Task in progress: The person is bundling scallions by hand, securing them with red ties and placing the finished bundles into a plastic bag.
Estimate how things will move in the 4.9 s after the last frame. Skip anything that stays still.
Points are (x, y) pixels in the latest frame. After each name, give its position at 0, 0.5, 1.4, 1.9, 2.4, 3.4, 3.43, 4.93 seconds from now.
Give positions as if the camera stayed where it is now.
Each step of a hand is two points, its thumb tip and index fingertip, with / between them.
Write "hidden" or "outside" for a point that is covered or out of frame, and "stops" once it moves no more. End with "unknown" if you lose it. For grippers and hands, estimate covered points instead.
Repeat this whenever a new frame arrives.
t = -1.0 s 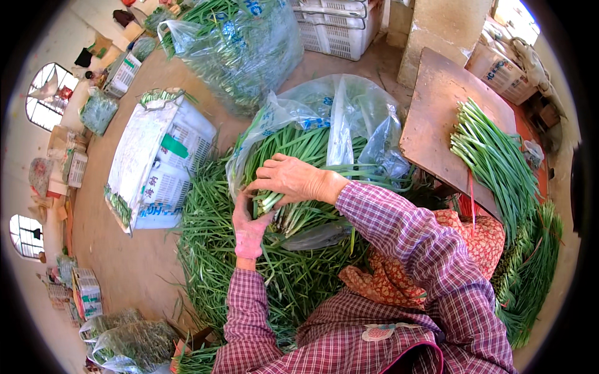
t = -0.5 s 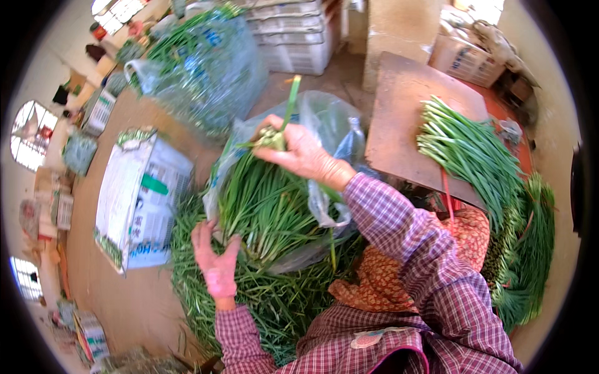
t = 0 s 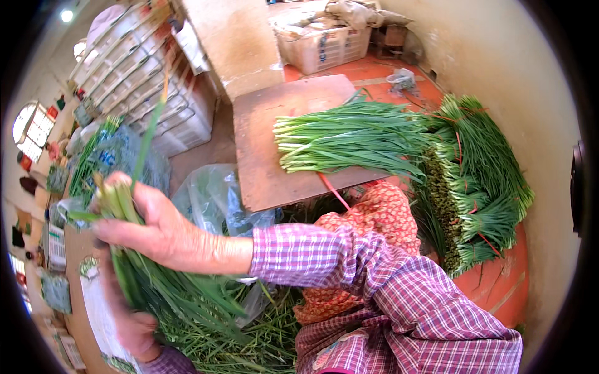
handful of green scallions: (150, 266) (236, 261) (252, 250) (241, 256) (223, 276) (212, 309) stops
left hand: (129, 304)/(106, 254) (272, 302)/(267, 269) (281, 281)/(272, 260) (271, 289)/(263, 267) (253, 304)/(247, 290) (243, 328)/(235, 317) (243, 328)/(235, 317) (235, 333)/(214, 319)
right hand: (99, 236)/(97, 214) (250, 197)/(239, 178) (321, 132)/(313, 130) (325, 129)/(322, 124) (243, 248)/(240, 222) (217, 275)/(201, 254) (217, 269)/(206, 255) (205, 250)/(205, 226)

